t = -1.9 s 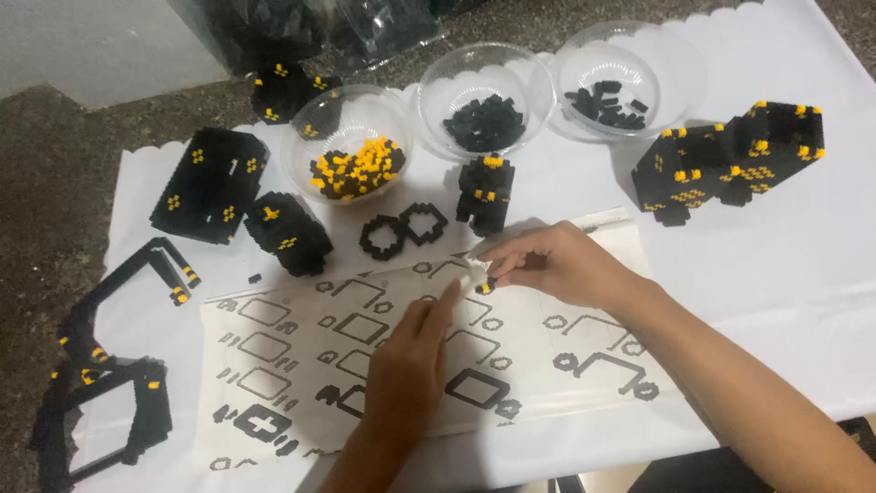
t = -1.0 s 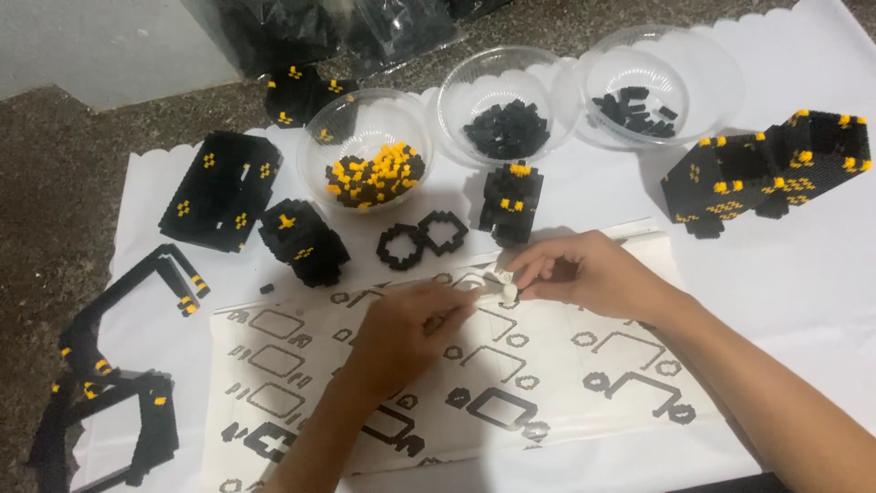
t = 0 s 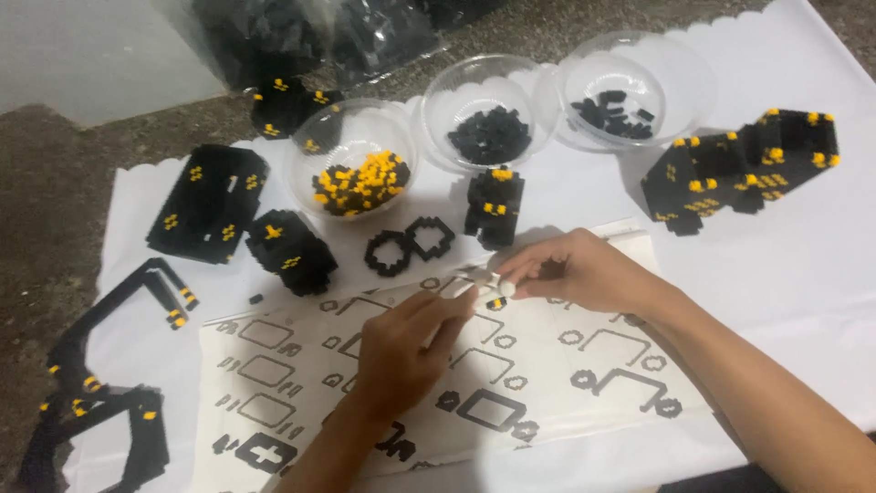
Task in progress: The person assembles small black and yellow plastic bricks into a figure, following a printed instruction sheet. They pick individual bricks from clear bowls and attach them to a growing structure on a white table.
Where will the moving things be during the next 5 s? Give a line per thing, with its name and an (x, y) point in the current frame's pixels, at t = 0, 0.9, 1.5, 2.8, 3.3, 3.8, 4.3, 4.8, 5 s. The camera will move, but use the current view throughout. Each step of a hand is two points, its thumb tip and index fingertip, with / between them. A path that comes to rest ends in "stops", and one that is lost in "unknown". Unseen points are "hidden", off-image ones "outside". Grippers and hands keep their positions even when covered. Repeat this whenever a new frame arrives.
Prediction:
small white plastic mallet: (475, 288) (477, 297) (478, 295) (477, 296) (456, 285) (445, 273) stops
left hand: (467, 310)/(474, 301) (461, 317)/(467, 306) (469, 315)/(471, 319) (469, 321)/(475, 299) (436, 303)/(442, 291) (477, 314)/(469, 283) (479, 316)/(473, 280) (483, 320)/(475, 281) (484, 323)/(476, 284)

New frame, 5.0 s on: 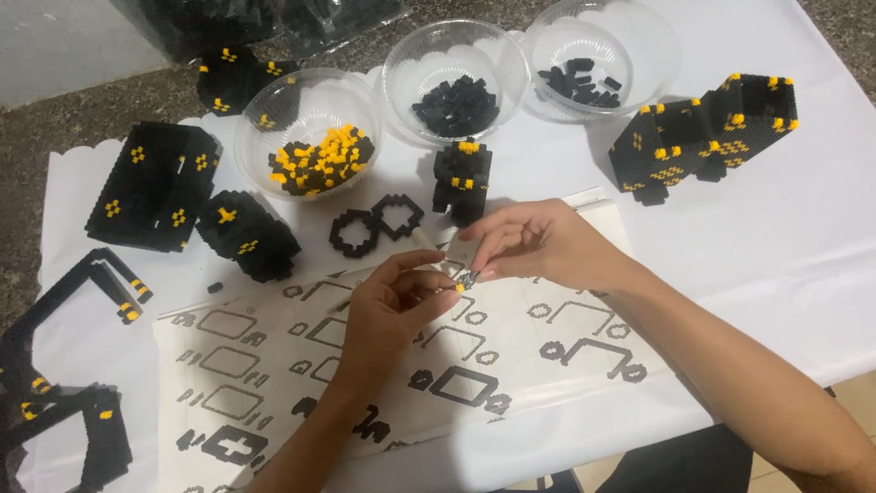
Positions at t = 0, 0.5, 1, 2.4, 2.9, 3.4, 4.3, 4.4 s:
small black and yellow brick assembly: (465, 282) (466, 280) (465, 280) (462, 267) (512, 203) (500, 211) stops
left hand: (454, 300)/(445, 261) (455, 297)/(443, 258) (457, 295)/(445, 256) (457, 291)/(447, 261) (445, 99)/(456, 100) (421, 81)/(455, 66) (425, 97)/(455, 91) (431, 96)/(457, 93)
right hand: (483, 282)/(463, 241) (485, 282)/(464, 237) (485, 281)/(464, 239) (469, 269)/(457, 259) (519, 204)/(494, 181) (500, 216)/(485, 197) (495, 214)/(480, 205) (502, 212)/(483, 201)

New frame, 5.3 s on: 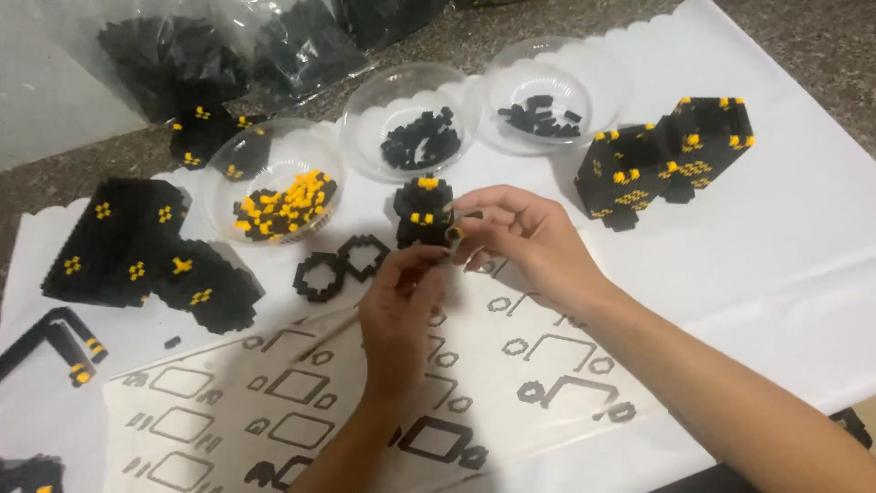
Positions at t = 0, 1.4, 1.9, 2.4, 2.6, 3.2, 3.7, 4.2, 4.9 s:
small black and yellow brick assembly: (463, 226) (462, 252) (460, 254) (461, 256) (454, 253) (423, 336) (426, 328) stops
small white plastic mallet: (333, 333) (333, 333) (333, 333) (333, 333) (333, 333) (367, 317) (390, 324) (401, 328) (400, 324)
left hand: (438, 276)/(441, 261) (435, 274)/(433, 247) (433, 269)/(436, 246) (435, 271)/(438, 248) (435, 276)/(439, 254) (354, 340)/(351, 309) (370, 379)/(381, 333) stops
right hand: (467, 228)/(452, 210) (461, 275)/(449, 229) (458, 275)/(450, 233) (456, 279)/(446, 235) (455, 274)/(445, 232) (433, 333)/(418, 320) (441, 325)/(432, 308) stops

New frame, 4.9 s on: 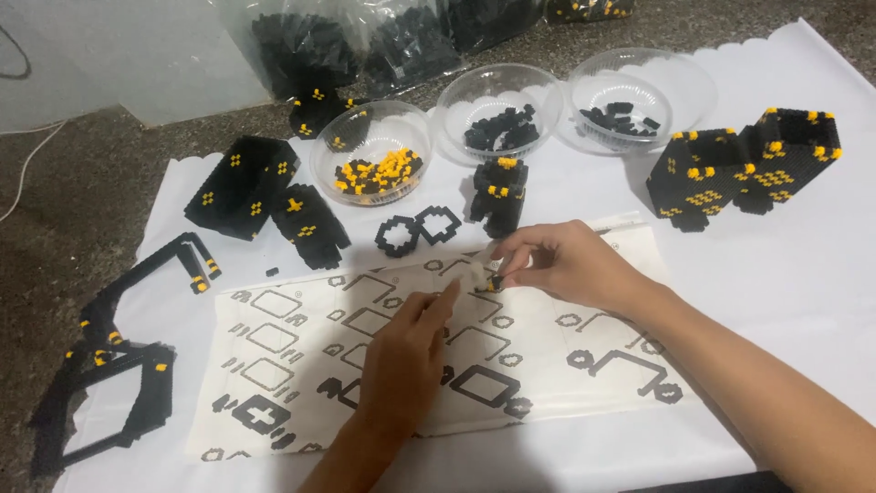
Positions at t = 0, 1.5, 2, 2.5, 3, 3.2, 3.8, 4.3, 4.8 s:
small black and yellow brick assembly: (491, 283) (491, 286) (490, 285) (489, 285) (491, 285) (486, 274) (491, 241) (491, 245) (497, 240)
small white plastic mallet: (463, 281) (468, 273) (459, 281) (471, 269) (431, 276) (423, 296) (386, 354) stops
left hand: (432, 324)/(452, 279) (448, 316)/(469, 267) (436, 335)/(457, 277) (454, 316)/(466, 262) (412, 323)/(423, 272) (414, 314)/(419, 279) (488, 256)/(477, 228) (495, 264)/(463, 218) (485, 256)/(479, 237)
right hand: (504, 280)/(494, 262) (502, 286)/(491, 264) (505, 286)/(494, 262) (504, 280)/(496, 262) (506, 279)/(490, 255) (506, 269)/(496, 245) (503, 266)/(500, 225) (514, 252)/(505, 233) (511, 252)/(498, 229)

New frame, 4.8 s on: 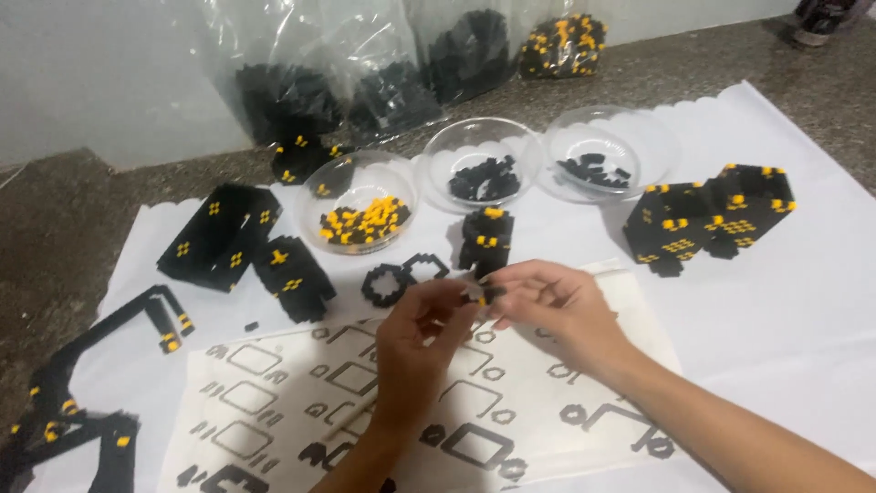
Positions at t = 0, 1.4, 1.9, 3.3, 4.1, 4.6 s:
small black and yellow brick assembly: (486, 294) (537, 245) (537, 245) (531, 241) (522, 255) (510, 273)
left hand: (475, 311)/(468, 291) (450, 172)/(469, 175) (441, 158)/(469, 154) (526, 313)/(530, 292) (477, 294)/(475, 279) (483, 292)/(479, 271)
right hand: (500, 305)/(486, 282) (541, 247)/(532, 243) (537, 248)/(527, 245) (528, 248)/(526, 238) (521, 268)/(511, 257) (513, 283)/(504, 270)

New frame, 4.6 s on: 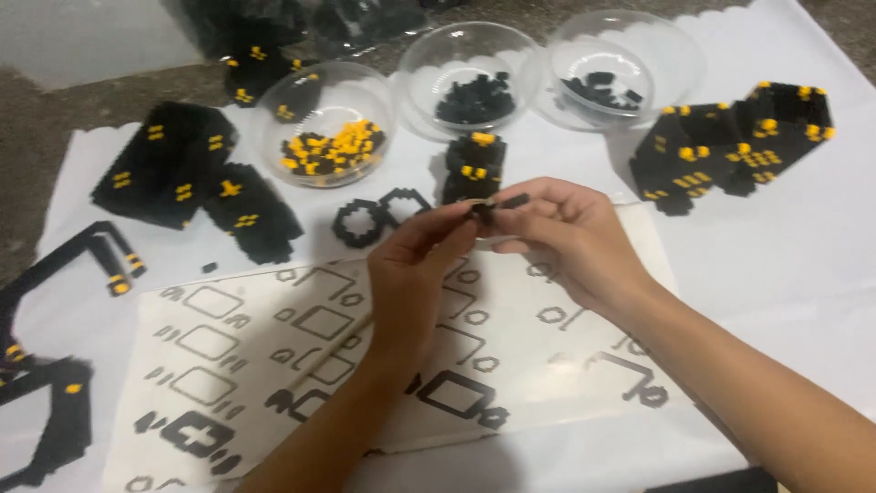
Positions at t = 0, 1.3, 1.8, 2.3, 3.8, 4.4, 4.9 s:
small black and yellow brick assembly: (501, 207) (505, 213) (503, 214) (501, 213) (477, 276) stops
small white plastic mallet: (334, 348) (334, 348) (334, 348) (334, 348) (379, 276) (437, 255) (460, 266)
left hand: (468, 229)/(465, 204) (475, 222)/(475, 201) (476, 224)/(476, 203) (477, 233)/(464, 205) (397, 288)/(390, 284) (441, 264)/(427, 239) (446, 271)/(469, 229)
right hand: (504, 218)/(494, 204) (502, 223)/(500, 213) (498, 225)/(497, 216) (497, 225)/(493, 213) (486, 281)/(485, 267) (483, 282)/(476, 258) (486, 279)/(477, 260)

